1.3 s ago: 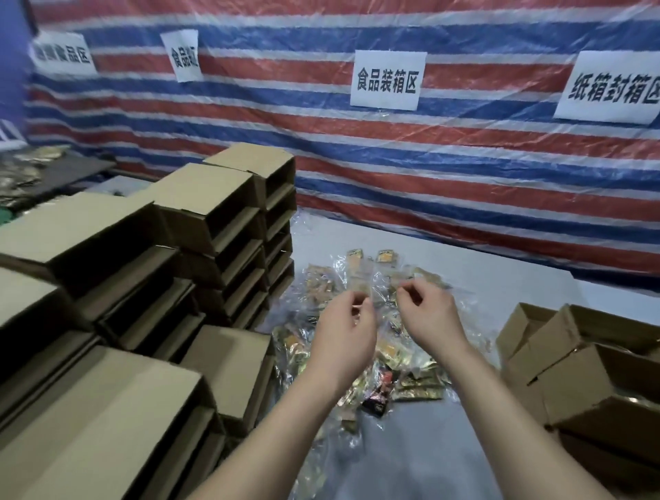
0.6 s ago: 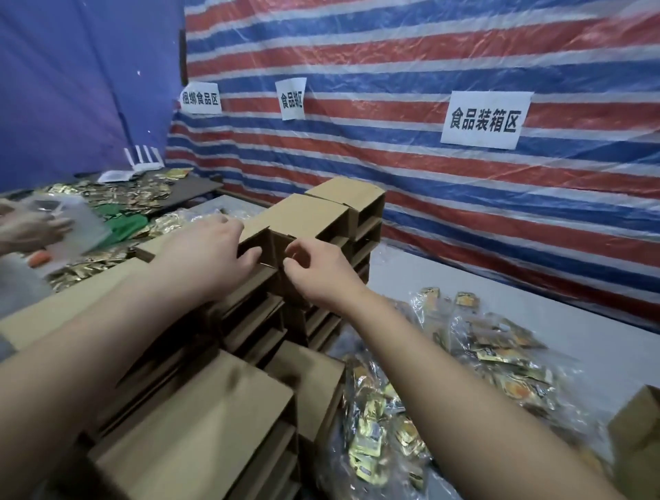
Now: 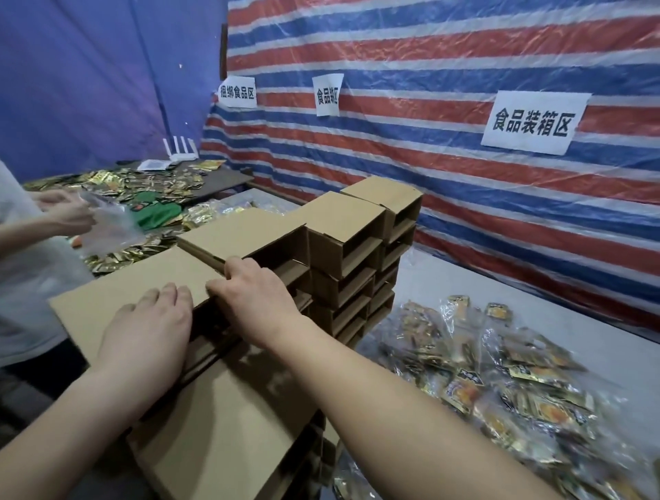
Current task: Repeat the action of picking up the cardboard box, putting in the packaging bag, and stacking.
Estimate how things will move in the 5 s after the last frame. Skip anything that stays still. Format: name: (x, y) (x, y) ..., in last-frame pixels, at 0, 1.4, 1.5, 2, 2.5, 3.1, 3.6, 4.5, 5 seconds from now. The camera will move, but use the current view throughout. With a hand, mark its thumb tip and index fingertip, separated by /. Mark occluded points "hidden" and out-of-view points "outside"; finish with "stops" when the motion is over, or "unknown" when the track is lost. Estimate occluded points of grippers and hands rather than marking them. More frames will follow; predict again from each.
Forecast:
open brown cardboard box: (134, 309) outside outside outside outside outside outside outside outside
clear bag of gold snack packets: hidden (465, 395) (465, 395) (465, 395) (465, 395) (451, 387) (460, 395) (449, 414) (434, 428)
clear bag of gold snack packets: hidden (501, 426) (501, 426) (501, 426) (501, 426) hidden hidden (497, 405) (492, 421)
left hand: (174, 317)/(186, 278) outside outside outside outside outside outside outside outside
right hand: (221, 291)/(212, 287) outside outside outside (505, 435)/(513, 436) (442, 376)/(476, 386) (473, 406)/(490, 391) (474, 418)/(520, 404) (419, 426)/(470, 405)

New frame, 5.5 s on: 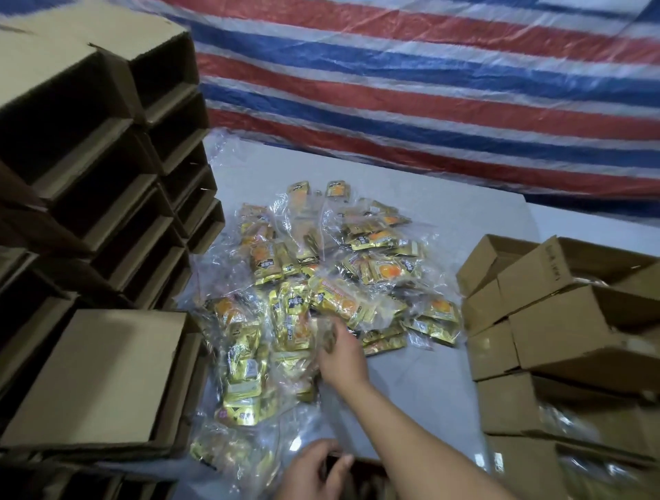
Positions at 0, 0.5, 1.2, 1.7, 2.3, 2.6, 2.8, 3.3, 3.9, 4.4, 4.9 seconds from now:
open brown cardboard box: (361, 479) (387, 477) (366, 496) (384, 499) outside hidden hidden hidden outside outside outside
clear bag of gold snack packets: (325, 338) (396, 377) (404, 439) (361, 487) (339, 499) hidden hidden hidden outside stops
clear bag of gold snack packets: (342, 299) (342, 299) (342, 299) (342, 299) (342, 299) (342, 299) (342, 299) (342, 299) (333, 300) (326, 295) (329, 294)
right hand: (324, 343)/(329, 317) (418, 366)/(396, 352) (397, 477)/(400, 420) outside/(348, 476) (344, 498)/(336, 445) unknown

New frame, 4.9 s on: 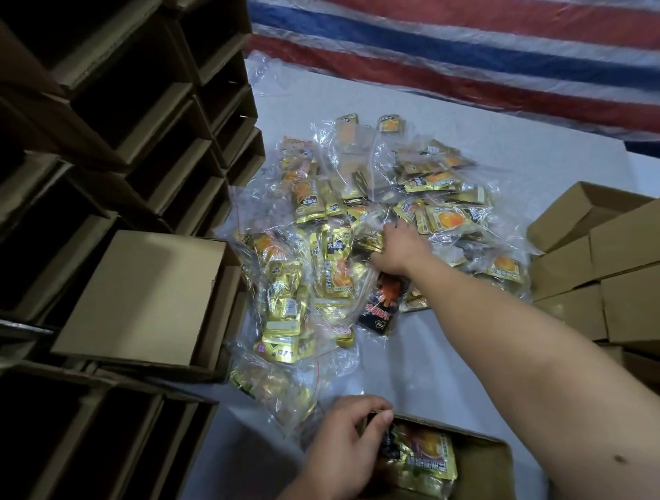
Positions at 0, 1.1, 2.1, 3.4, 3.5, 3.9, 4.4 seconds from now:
open brown cardboard box: (438, 462) (440, 456) (437, 469) (435, 481) (435, 481) (435, 475) (436, 468)
clear bag of gold snack packets: (373, 240) (381, 236) (462, 306) (542, 353) (517, 372) (423, 490) (398, 455)
left hand: (393, 414)/(400, 410) (391, 410)/(400, 410) (394, 400)/(388, 382) (404, 380)/(404, 372) (399, 399)/(399, 401) (392, 390)/(400, 415) (392, 393)/(400, 419)
right hand: (373, 258)/(387, 231) (377, 248)/(385, 224) (474, 299)/(489, 313) (486, 380)/(521, 331) (478, 417)/(495, 348) (435, 499)/(410, 472) (414, 476)/(392, 411)

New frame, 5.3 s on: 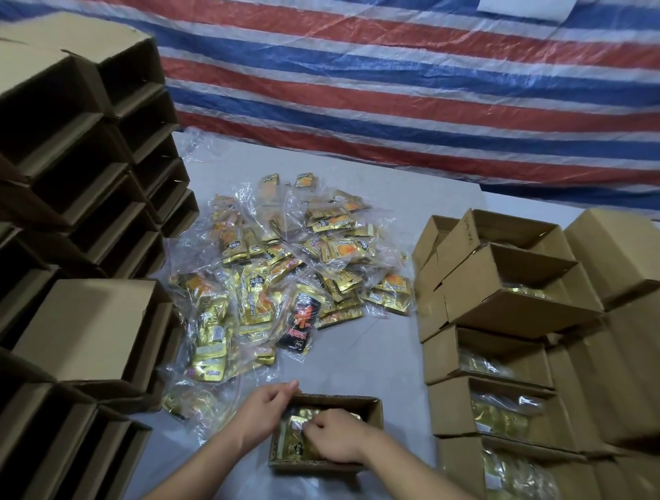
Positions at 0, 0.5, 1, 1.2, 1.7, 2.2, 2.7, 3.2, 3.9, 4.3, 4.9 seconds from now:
open brown cardboard box: (326, 434) (320, 433) (321, 436) (341, 404) (490, 341) (516, 340) (516, 341) (515, 343) (547, 346) stops
clear bag of gold snack packets: (304, 435) (314, 436) (327, 440) (350, 414) (513, 352) (541, 341) (540, 342) (539, 347) (559, 349) stops
left hand: (295, 380)/(299, 407) (294, 385)/(299, 399) (284, 413)/(287, 401) (303, 380)/(313, 381) (463, 300)/(470, 313) (500, 309)/(492, 307) (523, 311)/(504, 316) (525, 295)/(503, 302) (359, 191)/(368, 202) outside/(9, 51) outside
right hand: (304, 423)/(314, 446) (339, 412)/(345, 417) (374, 415)/(374, 410) (400, 394)/(401, 395) (582, 337)/(583, 341) (616, 336)/(615, 327) (598, 329)/(619, 321) (593, 317)/(616, 302) (395, 195)/(388, 194) (109, 115)/(94, 112) outside

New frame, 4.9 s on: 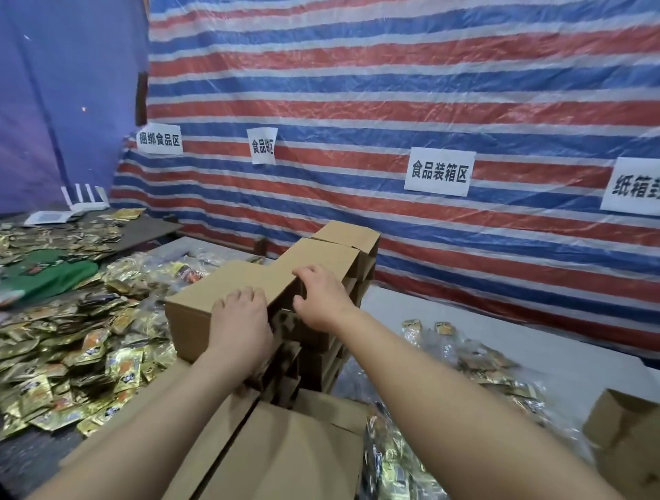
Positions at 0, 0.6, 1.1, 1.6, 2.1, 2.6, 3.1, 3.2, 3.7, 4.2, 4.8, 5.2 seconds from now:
open brown cardboard box: (227, 309) (393, 301) (636, 471) outside outside outside outside outside outside outside outside outside
clear bag with black-red and gold packets: (475, 483) (475, 483) (475, 483) (475, 483) (475, 483) (475, 483) (475, 483) (475, 483) (475, 472) (477, 485) outside outside
left hand: (265, 313)/(258, 294) (388, 247)/(392, 253) (635, 393)/(634, 402) outside outside outside outside outside outside outside stops
right hand: (293, 297)/(292, 268) (434, 251)/(429, 252) outside outside outside outside outside outside (447, 465)/(497, 473) (460, 470)/(500, 465) (467, 487)/(481, 495) (519, 482)/(514, 486)

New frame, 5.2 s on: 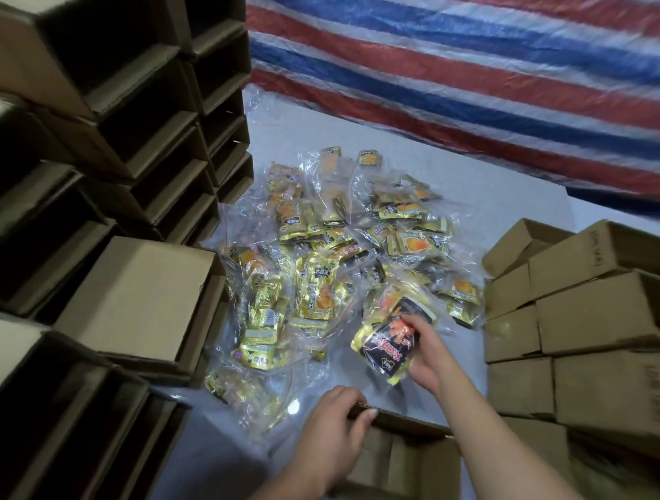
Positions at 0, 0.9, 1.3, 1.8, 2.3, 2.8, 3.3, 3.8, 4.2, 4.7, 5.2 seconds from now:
open brown cardboard box: (397, 457) (392, 478) (388, 476) (392, 481) (400, 473) (398, 467) (406, 479) (405, 478) (407, 469) (412, 432) (411, 395)
clear bag with black-red and gold packets: (395, 335) (488, 419) (471, 432) (417, 378) (367, 448) (355, 436) (363, 446) (357, 445) (362, 441) (382, 413) (382, 413)
left hand: (373, 408)/(367, 409) (374, 410)/(358, 371) (363, 416)/(359, 407) (367, 411)/(363, 421) (363, 414)/(366, 422) (357, 402)/(362, 415) (370, 413)/(370, 427) (368, 411)/(369, 427) (368, 406)/(371, 419) (375, 374)/(378, 392) (374, 344)/(376, 356)
right hand: (392, 319)/(385, 323) (544, 423)/(503, 404) (553, 426)/(479, 412) (416, 461)/(450, 380) outside/(362, 460) (355, 485)/(353, 419) (374, 482)/outside (379, 454)/(389, 479) (375, 459)/(374, 467) (424, 356)/(418, 366) (438, 259)/(429, 221)

